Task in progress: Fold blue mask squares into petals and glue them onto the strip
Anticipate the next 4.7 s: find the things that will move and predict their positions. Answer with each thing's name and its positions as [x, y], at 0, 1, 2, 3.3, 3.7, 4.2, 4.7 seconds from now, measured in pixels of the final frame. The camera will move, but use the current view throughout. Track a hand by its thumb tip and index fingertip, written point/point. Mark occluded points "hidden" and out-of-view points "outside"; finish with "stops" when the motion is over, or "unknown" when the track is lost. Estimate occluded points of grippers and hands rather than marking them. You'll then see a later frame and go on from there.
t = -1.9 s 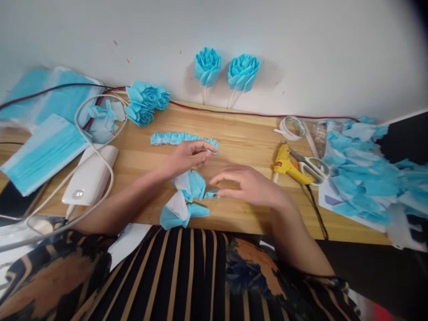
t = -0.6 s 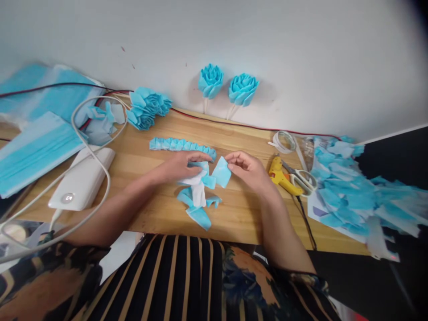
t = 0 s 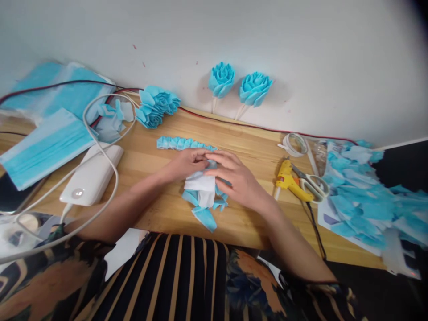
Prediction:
blue mask square with white backing: hidden [236, 150] [211, 145] [223, 168] [224, 173] [214, 166] [217, 168]
thin white mask square: [204, 187] [233, 185] [229, 185] [236, 179] stops
left hand: [212, 165]/[217, 161] [215, 178]/[215, 185] [211, 150]/[210, 145] [217, 162]/[227, 151] [221, 165]/[223, 165] [216, 156]/[214, 158] [218, 161]/[218, 163]
right hand: [217, 177]/[204, 177] [248, 150]/[245, 160] [222, 174]/[222, 149] [231, 169]/[232, 147] [239, 171]/[236, 152] [226, 176]/[233, 173] [220, 181]/[228, 182]

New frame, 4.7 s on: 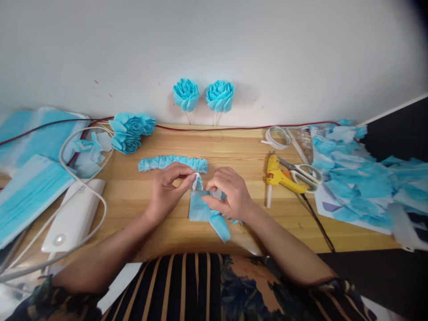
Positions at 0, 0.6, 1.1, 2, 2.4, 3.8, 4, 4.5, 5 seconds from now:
blue mask square with white backing: [197, 183] [193, 182] [199, 185] [239, 145] [227, 157] [221, 185] [218, 187] [209, 176] [208, 179]
folded blue mask scrap: [220, 226] [220, 226] [220, 226] [222, 230] [211, 244] stops
blue mask rectangle: hidden hidden hidden [239, 196] [232, 226] stops
left hand: [196, 175]/[197, 177] [193, 171]/[192, 179] [197, 178]/[197, 182] [232, 234]/[241, 207] [199, 185]/[207, 186] [201, 172]/[205, 163] [210, 179]/[211, 162] [208, 176]/[204, 162] [210, 179]/[208, 175]
right hand: [201, 196]/[210, 195] [205, 190]/[211, 199] [199, 199]/[200, 159] [245, 152]/[244, 143] [235, 161]/[232, 148] [230, 181]/[223, 189] [226, 183]/[220, 192] [225, 178]/[216, 171] [218, 184]/[213, 184]

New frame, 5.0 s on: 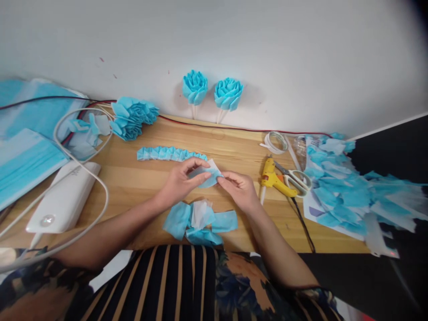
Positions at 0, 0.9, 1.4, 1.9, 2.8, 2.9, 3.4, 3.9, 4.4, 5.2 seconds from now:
blue mask square with white backing: [207, 174] [204, 178] [204, 177] [205, 178] [216, 177] [213, 174] [210, 170] [215, 180] [207, 169] [207, 171]
left hand: [210, 173]/[208, 169] [207, 166]/[202, 169] [207, 166]/[203, 168] [208, 169]/[206, 163] [210, 176]/[210, 159] [207, 172]/[208, 157] [205, 166]/[205, 155] [211, 175]/[212, 162] [203, 166]/[202, 160] [205, 169]/[205, 163]
right hand: [216, 179]/[211, 179] [217, 178]/[213, 185] [218, 177]/[210, 180] [215, 179]/[212, 161] [226, 170]/[225, 154] [230, 169]/[229, 153] [222, 178]/[221, 172] [223, 175]/[224, 175] [226, 172]/[226, 155] [220, 175]/[219, 175]

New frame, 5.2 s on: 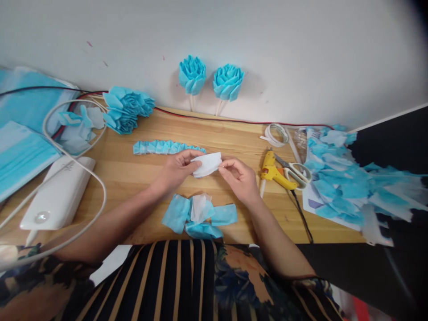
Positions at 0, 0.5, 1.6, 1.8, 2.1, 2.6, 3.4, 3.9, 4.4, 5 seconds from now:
blue mask square with white backing: [207, 164] [209, 164] [204, 172] [204, 174] [204, 174] [201, 175] [206, 176] stops
flat blue mask square: [176, 213] [176, 213] [176, 213] [176, 213] [176, 213] [176, 213] [176, 213] [178, 215] [181, 211] [184, 206]
thin white mask square: [201, 208] [201, 208] [201, 208] [201, 208] [201, 208] [201, 208] [201, 208] [199, 207] [226, 193] [230, 188]
left hand: [204, 162]/[205, 157] [210, 166]/[208, 156] [192, 171]/[202, 154] [193, 172]/[202, 157] [192, 172]/[201, 158] [194, 164]/[201, 156] [187, 186]/[198, 178] [186, 242]/[188, 213] [189, 205]/[197, 192] [218, 192]/[215, 190]
right hand: [220, 169]/[219, 169] [221, 166]/[224, 161] [215, 178]/[209, 161] [216, 180]/[208, 163] [225, 174]/[217, 166] [208, 182]/[198, 183] [231, 165]/[223, 160] [210, 208]/[197, 200] [228, 190]/[227, 188] [235, 183]/[232, 180]

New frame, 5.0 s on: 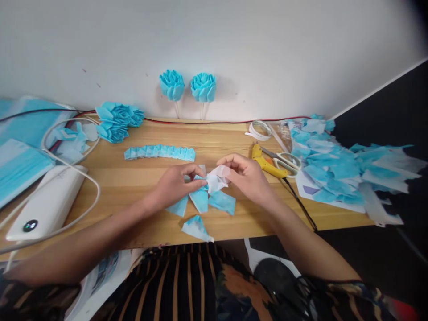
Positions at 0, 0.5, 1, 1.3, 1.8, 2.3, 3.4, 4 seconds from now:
creased blue mask square: [199, 196] [197, 199] [190, 198] [192, 192] [191, 188] [189, 184] [189, 182] [175, 172]
thin white mask square: [218, 178] [210, 179] [222, 190] [223, 192] [221, 197] [206, 192] stops
blue mask rectangle: [223, 202] [223, 202] [219, 215] [218, 222] [215, 221] stops
left hand: [206, 182]/[203, 182] [198, 179]/[196, 185] [194, 178]/[193, 184] [191, 173]/[192, 175] [187, 168]/[187, 170] [184, 164]/[185, 166] [189, 174]/[188, 171] [177, 159]/[177, 166]
right hand: [220, 171]/[218, 168] [216, 194]/[209, 166] [227, 186]/[212, 175] [229, 181]/[222, 167] [226, 185]/[219, 176] [230, 191]/[219, 192] [200, 184]/[190, 159] [218, 176]/[213, 174]

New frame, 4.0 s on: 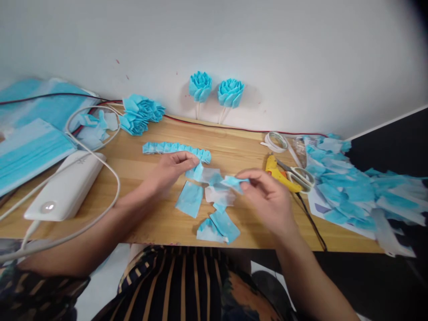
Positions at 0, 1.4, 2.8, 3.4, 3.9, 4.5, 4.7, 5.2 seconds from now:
creased blue mask square: [195, 172] [239, 181] [224, 165] [221, 169] [226, 160] [221, 161] [220, 166] [225, 169]
left hand: [200, 159]/[197, 166] [235, 178]/[227, 183] [217, 164]/[210, 171] [215, 164]/[211, 171] [224, 166]/[217, 168] [219, 154]/[213, 163] [219, 159]/[214, 166] [219, 160]/[212, 172]
right hand: [240, 182]/[235, 179] [246, 175]/[237, 164] [233, 159]/[235, 143] [227, 164]/[220, 171] [227, 165]/[227, 162] [227, 165]/[227, 157] [234, 158]/[226, 157] [235, 155]/[233, 162]

